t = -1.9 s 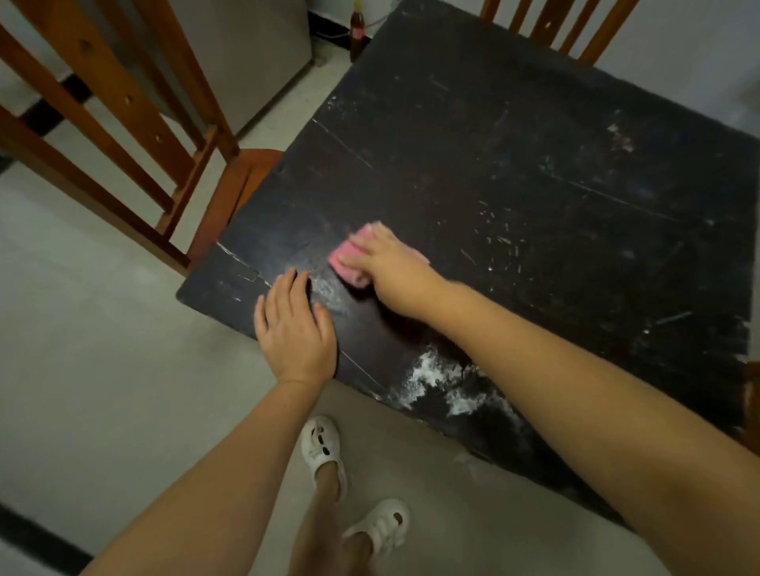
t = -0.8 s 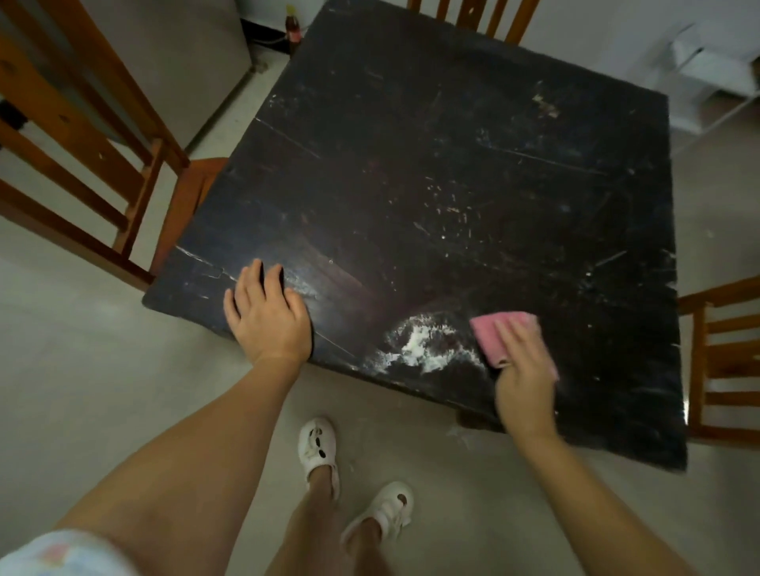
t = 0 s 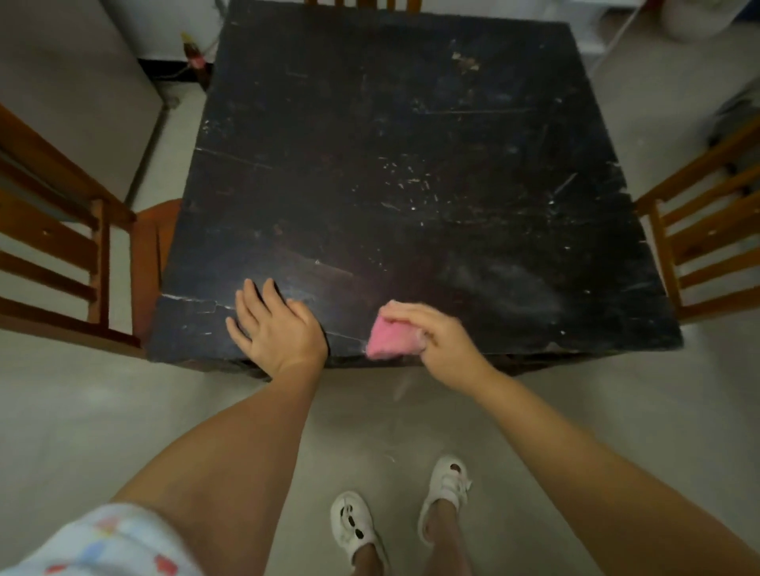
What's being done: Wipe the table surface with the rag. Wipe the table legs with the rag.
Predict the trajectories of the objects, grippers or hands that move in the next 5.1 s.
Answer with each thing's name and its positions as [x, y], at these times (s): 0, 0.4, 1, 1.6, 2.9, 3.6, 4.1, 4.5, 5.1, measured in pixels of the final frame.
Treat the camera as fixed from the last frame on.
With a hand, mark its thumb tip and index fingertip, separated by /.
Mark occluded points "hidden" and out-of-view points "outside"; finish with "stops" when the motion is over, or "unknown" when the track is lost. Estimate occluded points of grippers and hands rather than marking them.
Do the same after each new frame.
pink rag: [393, 335] [402, 331] [397, 364] [428, 328] [546, 224] [628, 322] [409, 350] [527, 445] [548, 373]
left hand: [285, 300]/[268, 284] [286, 302]/[268, 284] [285, 303]/[268, 283] [328, 308]/[311, 288] [498, 305]/[475, 285] [501, 305]/[475, 280] [353, 360]/[345, 331] [435, 428]/[437, 390] [536, 368]/[545, 350]
right hand: [423, 336]/[385, 316] [407, 350]/[384, 321] [382, 392]/[363, 367] [432, 324]/[415, 307] [575, 227]/[548, 196] [623, 352]/[611, 303] [399, 370]/[376, 344] [534, 455]/[525, 427] [543, 373]/[555, 358]

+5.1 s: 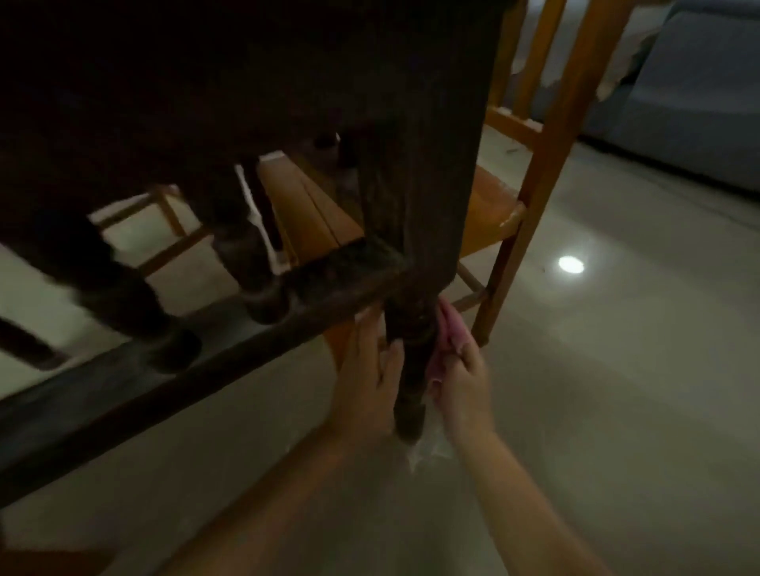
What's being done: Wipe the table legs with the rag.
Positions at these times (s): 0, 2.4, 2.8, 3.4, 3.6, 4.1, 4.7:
pink rag: [449, 338] [408, 414] [421, 398] [460, 438] [420, 422] [445, 358] [439, 389]
left hand: [408, 336]/[399, 292] [430, 316]/[419, 283] [438, 315]/[415, 273] [435, 315]/[418, 277] [442, 321]/[416, 275] [444, 322]/[420, 274] [436, 320]/[414, 273]
right hand: [442, 345]/[442, 306] [390, 432]/[386, 431] [409, 424]/[391, 399] [463, 431]/[454, 421] [425, 404]/[425, 389] [437, 355]/[436, 337] [438, 380]/[433, 364]

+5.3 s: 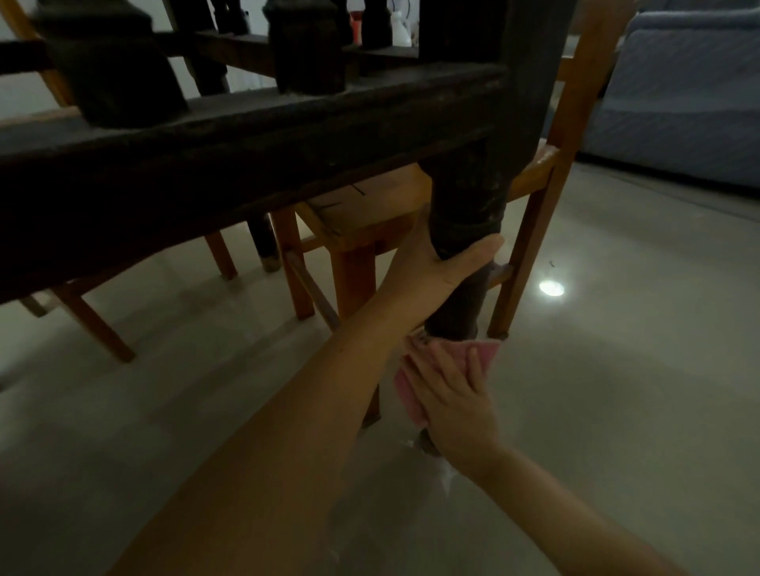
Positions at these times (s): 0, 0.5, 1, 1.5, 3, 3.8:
pink rag: [445, 371] [442, 411] [457, 429] [524, 309] hidden hidden
left hand: [505, 240]/[456, 200] [493, 240]/[455, 201] [506, 242]/[456, 198] [484, 245]/[443, 229] unknown
right hand: [412, 407]/[399, 351] [442, 438]/[415, 414] [462, 404]/[453, 393] [535, 305]/[530, 276] unknown

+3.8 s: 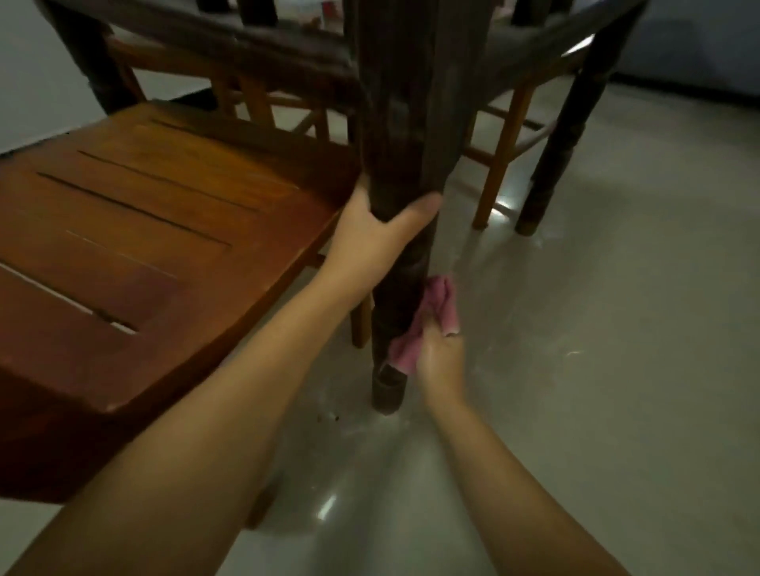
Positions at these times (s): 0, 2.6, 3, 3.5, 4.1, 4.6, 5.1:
pink rag: [427, 321] [413, 410] [402, 377] [445, 275] [411, 327] [428, 302] [426, 333]
left hand: [443, 199]/[417, 160] [445, 194]/[426, 178] [443, 194]/[425, 185] [444, 191]/[423, 155] [446, 195]/[421, 163] [446, 195]/[419, 159] [439, 198]/[417, 169]
right hand: [426, 305]/[429, 280] [386, 443]/[377, 428] [411, 361]/[411, 345] [441, 263]/[438, 240] [391, 324]/[422, 297] [429, 291]/[439, 262] [418, 324]/[423, 297]

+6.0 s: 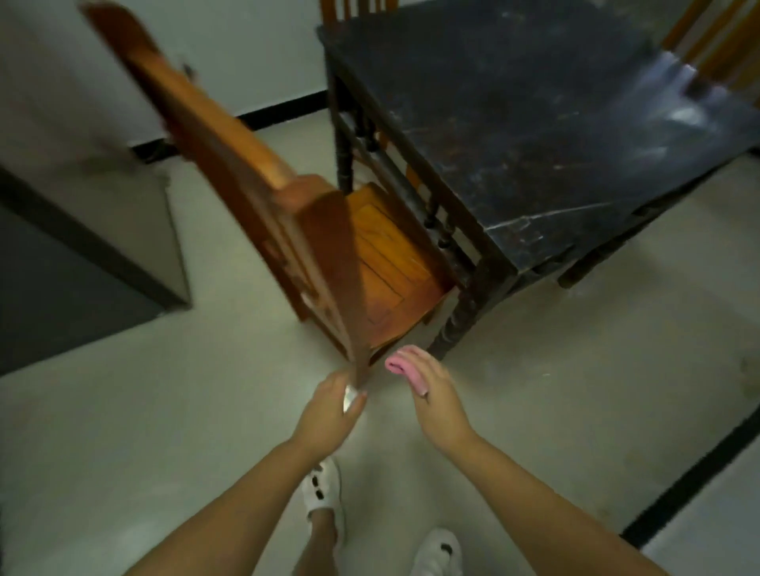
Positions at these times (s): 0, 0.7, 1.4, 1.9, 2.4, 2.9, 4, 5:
pink rag: [406, 368] [83, 315] [74, 80] [185, 5] outside [284, 21] [338, 161] [342, 197]
left hand: [370, 390]/[354, 368] [26, 356]/[20, 321] [36, 89]/[33, 80] [131, 6]/[139, 2] outside [284, 6]/[301, 15] [330, 124]/[347, 132] [331, 126]/[345, 133]
right hand: [411, 381]/[383, 362] [110, 322]/[56, 310] [89, 89]/[67, 80] [196, 17]/outside outside [262, 18]/[291, 20] [341, 157]/[349, 155] [339, 188]/[353, 202]

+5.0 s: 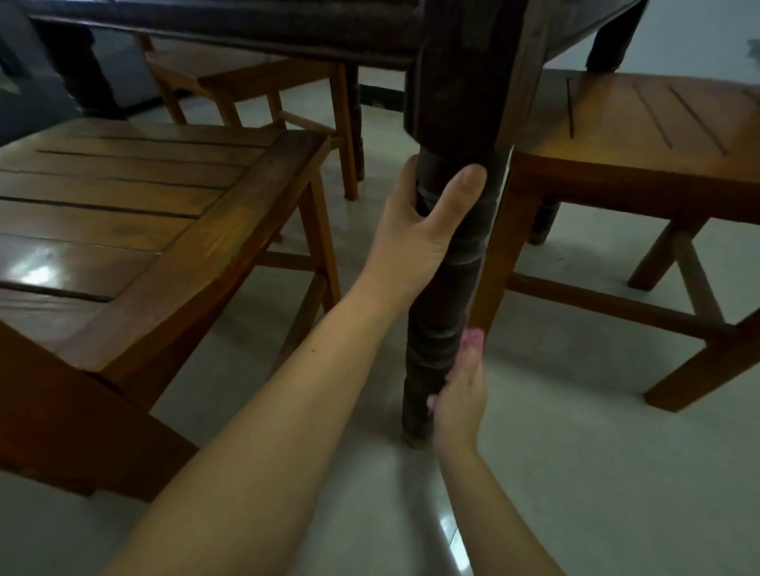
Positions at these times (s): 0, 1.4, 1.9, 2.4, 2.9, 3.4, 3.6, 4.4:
pink rag: [467, 352] [409, 400] [407, 390] [461, 425] [462, 358] [466, 326] [446, 410] [463, 334]
left hand: [492, 186]/[479, 152] [490, 177]/[474, 150] [480, 177]/[474, 159] [484, 178]/[478, 165] [483, 189]/[484, 161] [481, 193]/[478, 164] [484, 190]/[485, 161] [482, 186]/[477, 160]
right hand: [473, 343]/[449, 339] [427, 462]/[420, 434] [434, 454]/[433, 440] [471, 391]/[440, 428] [475, 341]/[449, 335] [482, 315]/[467, 287] [460, 383]/[434, 403] [468, 332]/[469, 303]

